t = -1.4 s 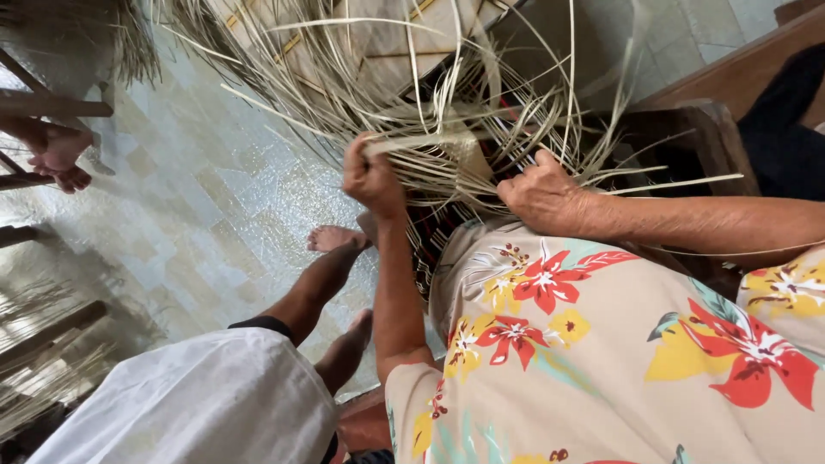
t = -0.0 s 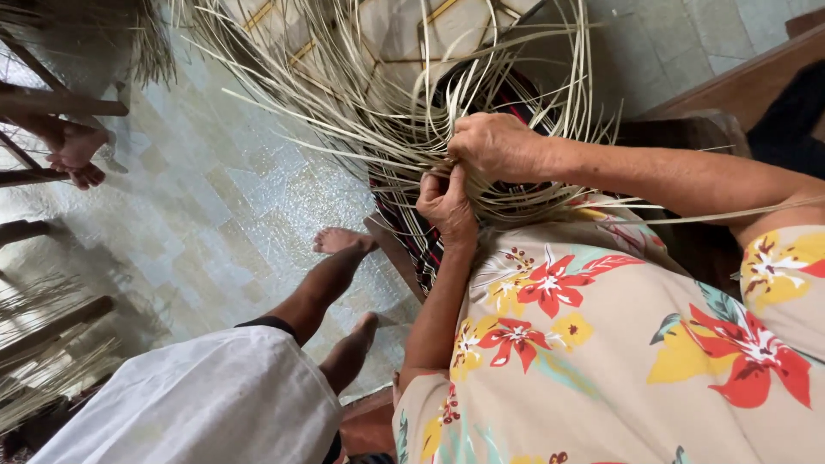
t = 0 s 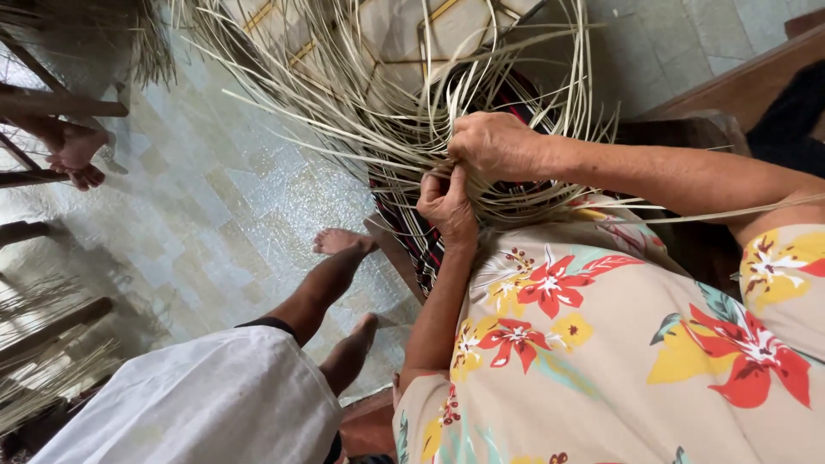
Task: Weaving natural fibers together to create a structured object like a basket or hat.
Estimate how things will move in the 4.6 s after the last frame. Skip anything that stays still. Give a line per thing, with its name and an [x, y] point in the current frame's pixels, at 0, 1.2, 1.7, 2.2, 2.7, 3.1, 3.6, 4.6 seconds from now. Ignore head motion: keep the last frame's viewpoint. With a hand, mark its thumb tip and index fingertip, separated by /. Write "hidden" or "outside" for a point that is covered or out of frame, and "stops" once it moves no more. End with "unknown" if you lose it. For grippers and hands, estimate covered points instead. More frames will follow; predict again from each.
partly woven straw piece with long loose strands: [472, 170] [470, 148] [467, 149] [466, 150] [462, 157] [469, 172] [476, 175] [476, 163]
left hand: [460, 163]/[455, 170] [453, 161]/[455, 176] [478, 201]/[480, 211] [446, 177]/[449, 180] [453, 179]/[456, 184] [453, 171]/[459, 167] [455, 167]/[463, 165] [465, 170]/[466, 164]
right hand: [460, 159]/[463, 159] [450, 176]/[451, 171] [468, 160]/[477, 161] [459, 180]/[469, 192] [460, 170]/[461, 167] [441, 170]/[447, 160] [439, 161]/[443, 158] [481, 173]/[472, 179]

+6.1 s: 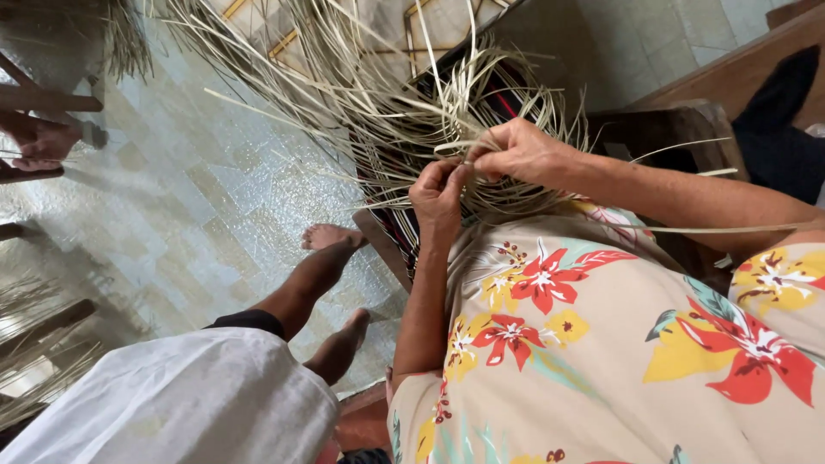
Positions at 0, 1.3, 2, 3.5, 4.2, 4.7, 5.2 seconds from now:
left hand: [462, 164]/[464, 169] [456, 159]/[462, 162] [461, 153]/[464, 170] [458, 154]/[459, 174] [456, 152]/[461, 162] [458, 156]/[463, 157] [361, 133]/[361, 131]
right hand: [474, 170]/[468, 167] [487, 179]/[489, 182] [455, 157]/[452, 151] [466, 147]/[475, 145] [488, 162]/[491, 168] [489, 221]/[481, 210] [509, 184]/[504, 184]

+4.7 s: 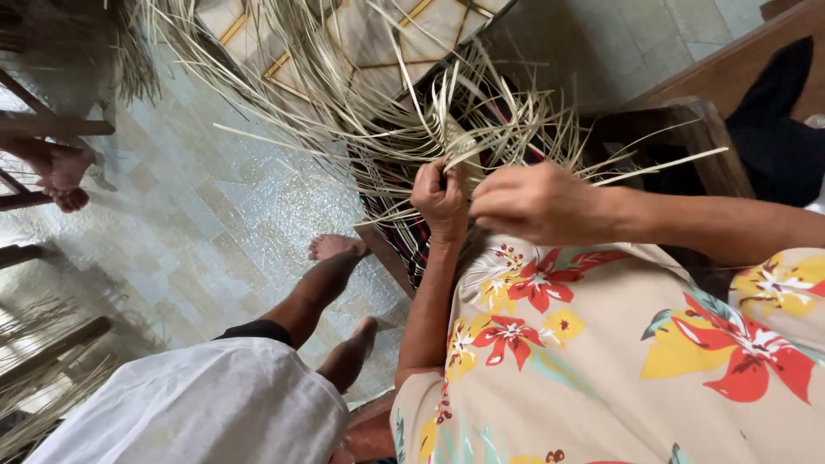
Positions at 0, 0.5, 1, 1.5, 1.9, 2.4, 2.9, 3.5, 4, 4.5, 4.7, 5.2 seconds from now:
partly woven straw piece with long loose strands: [464, 155] [460, 165] [459, 157] [444, 144] [438, 137] [440, 139] [452, 148] [452, 146] [448, 149] [447, 151] [450, 161] [454, 169]
left hand: [449, 162]/[454, 163] [354, 145]/[354, 143] [454, 167]/[453, 184] [437, 162]/[430, 159] [441, 161]/[432, 159] [435, 160]/[432, 161] [439, 145]/[441, 171] [443, 175]/[441, 163] [426, 176]/[429, 175] [440, 184]/[439, 187] [441, 182]/[443, 184] [436, 178]/[438, 171]
right hand: [478, 224]/[470, 214] [503, 187]/[498, 187] [485, 204]/[495, 203] [452, 190]/[461, 180] [435, 161]/[436, 158] [433, 161]/[433, 155] [421, 287]/[415, 279] [449, 131]/[449, 117] [446, 136]/[453, 115] [451, 143]/[454, 121] [443, 154]/[436, 152] [424, 173]/[428, 164]

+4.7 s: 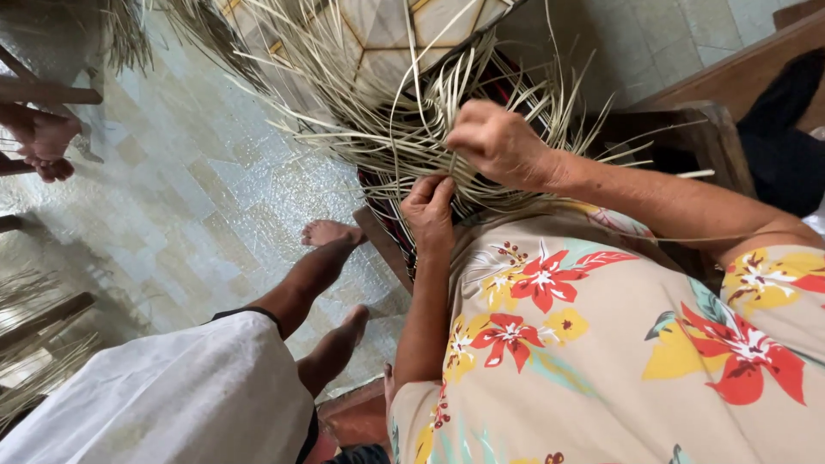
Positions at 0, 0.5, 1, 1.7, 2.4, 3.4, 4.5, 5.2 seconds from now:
left hand: [450, 176]/[451, 178] [444, 171]/[447, 164] [449, 156]/[456, 153] [458, 156]/[454, 153] [450, 154]/[453, 160] [458, 157]/[460, 158] [455, 155]/[462, 167] [459, 156]/[461, 167]
right hand: [454, 147]/[447, 144] [433, 165]/[438, 156] [442, 156]/[446, 161] [472, 163]/[483, 177] [448, 159]/[426, 163] [475, 172]/[472, 168] [459, 163]/[469, 156] [468, 163]/[479, 170]

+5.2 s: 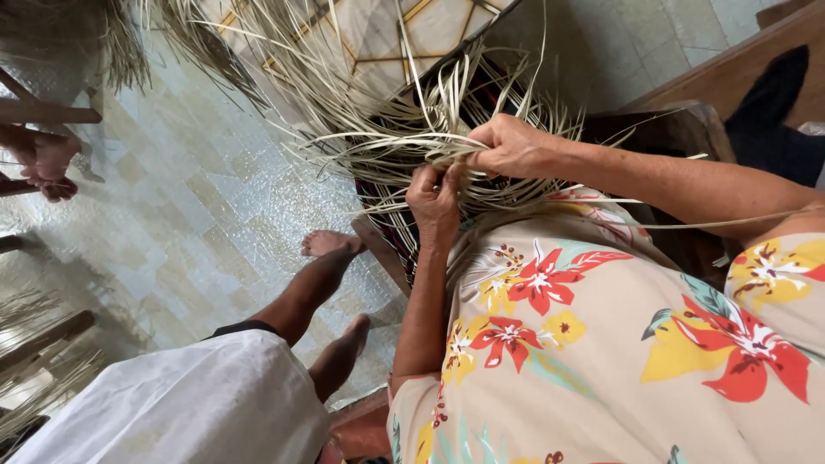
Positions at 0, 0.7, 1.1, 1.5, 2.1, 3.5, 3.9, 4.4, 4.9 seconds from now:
partly woven straw piece with long loose strands: [459, 150] [455, 148] [462, 147] [465, 153] [460, 161] [463, 157] [454, 152] [452, 151] [459, 176]
left hand: [452, 162]/[454, 173] [447, 162]/[452, 170] [449, 160]/[452, 170] [458, 160]/[459, 165] [439, 158]/[450, 163] [401, 149]/[399, 144] [287, 143]/[285, 142] [380, 189]/[367, 194] [457, 199]/[453, 201]
right hand: [461, 168]/[471, 175] [469, 176]/[465, 176] [481, 153]/[497, 163] [458, 160]/[473, 173] [455, 155]/[438, 152] [505, 184]/[500, 180] [498, 189]/[496, 182] [489, 189]/[489, 189] [480, 195]/[484, 188]

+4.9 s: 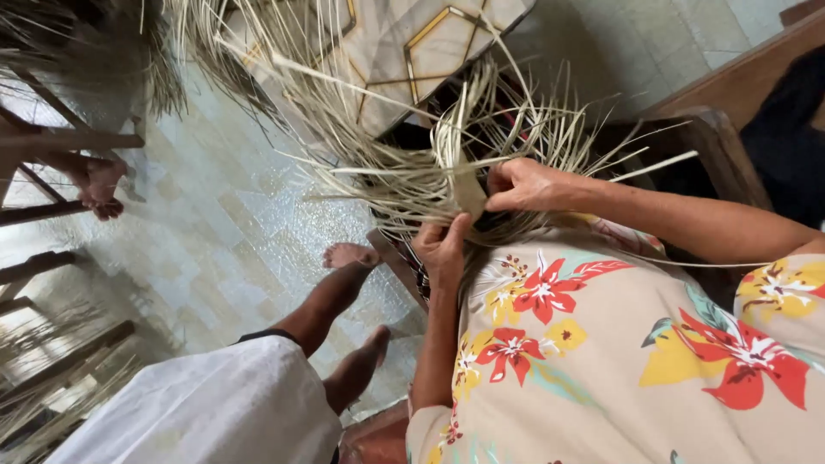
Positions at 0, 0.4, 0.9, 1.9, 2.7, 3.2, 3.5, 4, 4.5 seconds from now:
partly woven straw piece with long loose strands: [467, 191] [481, 203] [472, 192] [448, 181] [459, 187] [455, 172] [458, 174] [455, 168] [454, 178]
left hand: [465, 212]/[461, 214] [490, 234]/[478, 239] [470, 225]/[464, 236] [453, 196]/[451, 229] [450, 192]/[444, 198] [447, 188]/[449, 203] [431, 192]/[435, 204] [472, 230]/[468, 218] [440, 214]/[445, 212]
right hand: [488, 208]/[491, 201] [481, 121]/[479, 123] [527, 25]/[528, 32] [458, 195]/[452, 194] [449, 192]/[446, 189] [444, 204]/[444, 198] [426, 332]/[412, 331] [450, 165]/[459, 148] [453, 180]/[460, 155]

